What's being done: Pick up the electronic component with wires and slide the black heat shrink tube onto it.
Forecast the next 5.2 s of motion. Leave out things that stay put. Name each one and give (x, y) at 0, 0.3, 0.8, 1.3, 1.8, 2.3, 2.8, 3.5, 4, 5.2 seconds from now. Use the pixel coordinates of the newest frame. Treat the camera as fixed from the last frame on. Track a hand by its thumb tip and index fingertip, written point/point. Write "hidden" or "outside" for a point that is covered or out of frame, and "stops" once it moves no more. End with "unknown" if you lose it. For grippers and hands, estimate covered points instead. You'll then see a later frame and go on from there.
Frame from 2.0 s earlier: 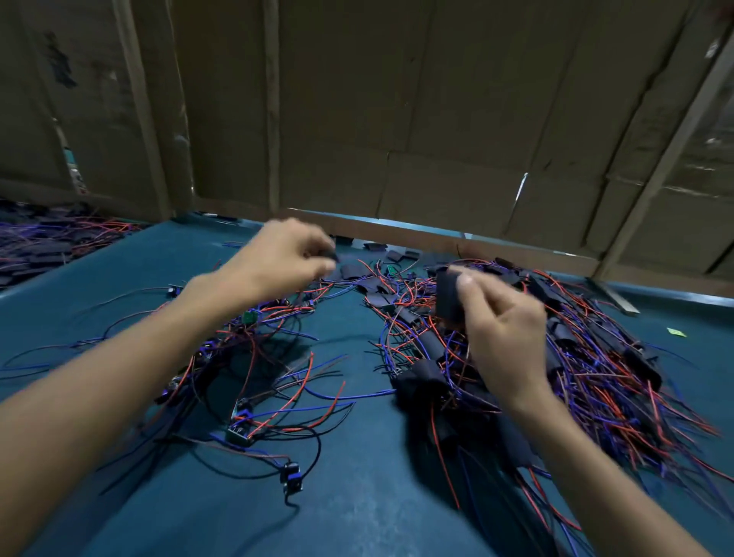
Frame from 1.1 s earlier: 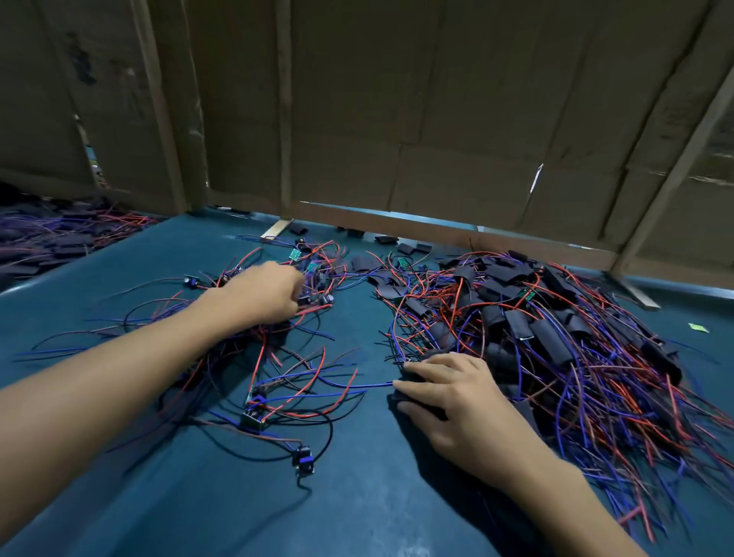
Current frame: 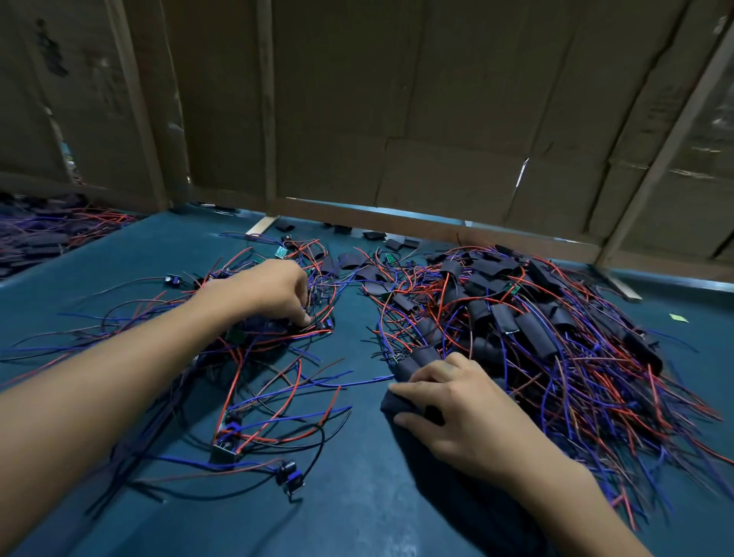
black heat shrink tube: (404, 405) (395, 396) (395, 399) (421, 348) (421, 343) (395, 366) (380, 373) (379, 370) (415, 351) (422, 335)
small circuit board with wires: hidden hidden hidden (343, 217) (348, 260) (323, 245) (327, 242) (326, 247) (403, 292) (396, 319)
left hand: (309, 323)/(299, 309) (314, 293)/(293, 297) (294, 319)/(287, 314) (347, 202)/(351, 224) (345, 257)/(364, 252) (316, 241)/(313, 278) (329, 243)/(328, 264) (353, 262)/(350, 252) (398, 284)/(423, 287) (405, 300)/(402, 321)
right hand: (395, 418)/(384, 390) (396, 407)/(393, 370) (397, 407)/(393, 373) (421, 365)/(427, 328) (421, 360)/(420, 328) (400, 377)/(392, 356) (388, 390)/(381, 358) (386, 381)/(374, 355) (422, 356)/(409, 335) (413, 356)/(435, 312)

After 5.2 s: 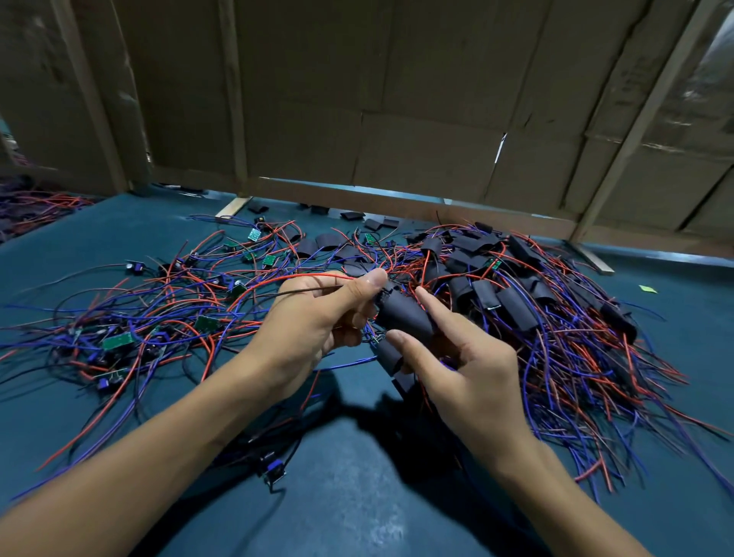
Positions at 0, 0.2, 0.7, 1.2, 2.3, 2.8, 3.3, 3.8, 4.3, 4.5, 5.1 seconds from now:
black heat shrink tube: (404, 314) (404, 323) (404, 328) (574, 215) (555, 261) stops
small circuit board with wires: (376, 297) (376, 301) (381, 313) hidden hidden hidden hidden hidden hidden hidden hidden
small circuit board with wires: hidden hidden hidden hidden (390, 311) (455, 316) (431, 351) (428, 369) (418, 347) stops
black heat shrink tube: hidden hidden hidden hidden hidden hidden hidden hidden (328, 257) (337, 270) (349, 269)
loose red wire: hidden hidden hidden hidden hidden hidden hidden hidden (335, 329) (357, 478) (357, 478)
left hand: (385, 277)/(383, 299) (385, 279)/(380, 304) (397, 299)/(394, 320) (264, 306)/(247, 282) (399, 321)/(393, 293) (313, 252)/(313, 244) (308, 255)/(295, 245) (305, 256)/(307, 237) (324, 267)/(332, 254) (331, 278)/(345, 269) (337, 270)/(358, 271)
right hand: (395, 335)/(417, 289) (399, 339)/(411, 300) (392, 341)/(387, 322) (564, 220)/(571, 212) (402, 304)/(387, 289) (450, 275)/(434, 295) (399, 312)/(376, 308) (389, 322)/(369, 321) (406, 302)/(384, 308) (402, 311)/(385, 310) (399, 314)/(387, 337)

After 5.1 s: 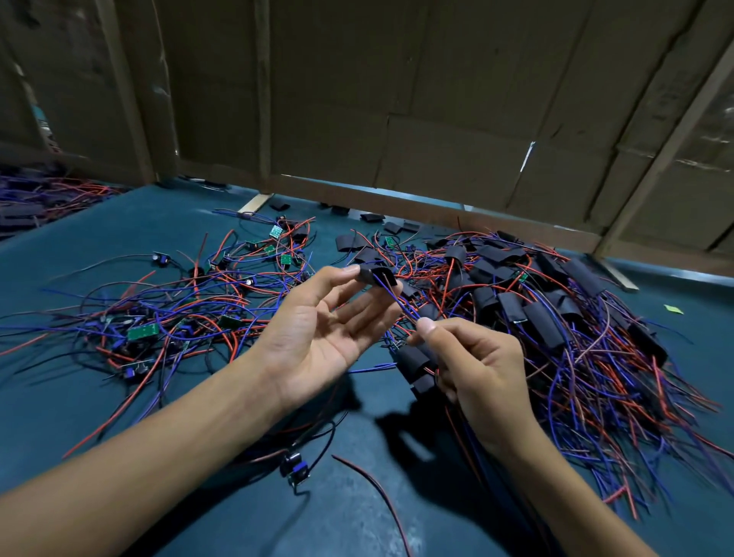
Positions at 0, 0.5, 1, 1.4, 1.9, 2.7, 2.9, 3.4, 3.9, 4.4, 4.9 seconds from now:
small circuit board with wires: (439, 358) (431, 354) (420, 357) (410, 331) (411, 333) hidden hidden hidden hidden hidden hidden
black heat shrink tube: (376, 274) (394, 302) (344, 271) (389, 303) (397, 316) (521, 270) stops
black heat shrink tube: hidden hidden hidden hidden hidden hidden hidden hidden (402, 317) (403, 335) (412, 329)
left hand: (366, 276)/(385, 277) (388, 306)/(384, 284) (341, 271)/(325, 251) (383, 303)/(379, 287) (393, 314)/(389, 318) (340, 257)/(360, 247) (344, 263)/(336, 253) (325, 278)/(305, 264) (397, 308)/(400, 313) (319, 300)/(287, 273) (294, 271)/(280, 278)
right hand: (426, 323)/(413, 346) (412, 329)/(412, 343) (408, 333)/(421, 328) (411, 339)/(413, 324) (412, 340)/(419, 325) (549, 303)/(550, 256) (524, 303)/(513, 266) (440, 348)/(420, 349) (408, 335)/(411, 298) (397, 354)/(400, 327) (402, 348)/(416, 303)

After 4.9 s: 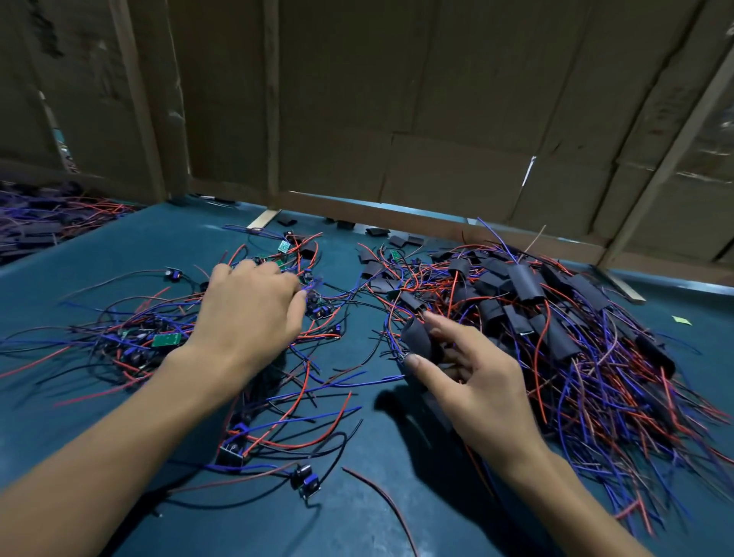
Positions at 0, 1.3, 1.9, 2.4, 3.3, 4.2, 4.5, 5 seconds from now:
black heat shrink tube: (420, 341) (423, 375) (430, 369) (424, 369) (508, 344) (471, 349) (471, 350) (501, 340)
small circuit board with wires: hidden (327, 376) (311, 330) (294, 283) (478, 299) (414, 321) (410, 318) (384, 306)
left hand: (303, 285)/(289, 292) (323, 403)/(349, 352) (311, 264)/(314, 256) (358, 133)/(349, 154) (443, 142)/(444, 158) (417, 335)/(426, 330) (413, 335)/(420, 329) (387, 315)/(391, 324)
right hand: (410, 361)/(423, 315) (416, 365)/(410, 361) (406, 375)/(404, 369) (416, 357)/(413, 349) (498, 298)/(452, 339) (432, 319)/(420, 347) (423, 341)/(411, 343) (461, 326)/(435, 319)

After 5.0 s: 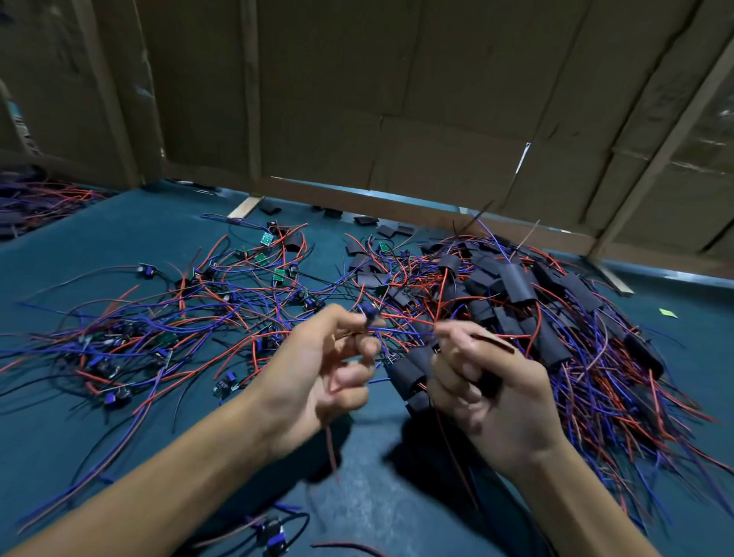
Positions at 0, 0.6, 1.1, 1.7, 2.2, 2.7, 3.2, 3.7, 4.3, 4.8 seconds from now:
black heat shrink tube: (491, 354) (451, 366) (459, 372) (462, 372) (452, 381) (442, 384) (444, 374) (422, 403) (444, 385) (461, 371)
small circuit board with wires: (368, 315) (391, 344) (396, 424) hidden hidden hidden hidden hidden (352, 323) (390, 334)
left hand: (371, 323)/(376, 333) (397, 357)/(378, 355) (406, 323)/(425, 347) (381, 307)/(415, 307) (415, 365)/(419, 354) (415, 375)/(419, 359) (405, 369)/(406, 358) (407, 385)/(432, 356) (363, 337)/(355, 314) (381, 341)/(396, 308)
right hand: (449, 340)/(423, 329) (397, 357)/(391, 319) (416, 351)/(403, 385) (401, 373)/(456, 398) (401, 382)/(447, 404) (409, 384)/(427, 376) (398, 379)/(434, 376) (398, 411)/(394, 407) (445, 346)/(440, 363) (402, 376)/(465, 379)

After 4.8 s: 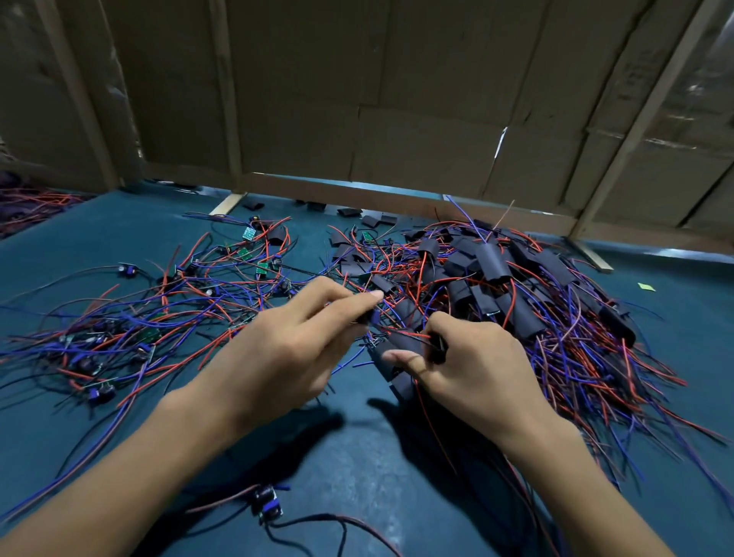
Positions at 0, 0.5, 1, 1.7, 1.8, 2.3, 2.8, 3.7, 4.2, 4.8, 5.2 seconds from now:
black heat shrink tube: (437, 347) (418, 362) (416, 363) (424, 346) (425, 343) hidden hidden hidden hidden hidden hidden
small circuit board with wires: (367, 315) (410, 361) (404, 363) hidden hidden hidden hidden hidden hidden hidden hidden
small circuit board with wires: (266, 503) (266, 503) (266, 503) (266, 503) (266, 503) (320, 392) (354, 320) (416, 338) (413, 341) (417, 335) hidden
black heat shrink tube: hidden hidden hidden hidden hidden hidden hidden hidden hidden (319, 213) (325, 299)
left hand: (357, 321)/(372, 289) (395, 365)/(397, 343) (399, 369)/(402, 349) (401, 381)/(402, 373) (390, 370)/(407, 333) (308, 451)/(328, 417) (350, 295)/(347, 305) (344, 249)/(345, 228) (350, 293)/(330, 280) (325, 224)/(320, 226) (323, 315)/(324, 295)
right hand: (382, 356)/(441, 354) (387, 377)/(416, 369) (384, 371)/(409, 362) (382, 372)/(381, 338) (395, 344)/(411, 326) (464, 298)/(502, 252) (456, 287)/(475, 251) (415, 331)/(395, 338) (413, 329)/(395, 342) (415, 312)/(396, 318) (433, 289)/(423, 320)

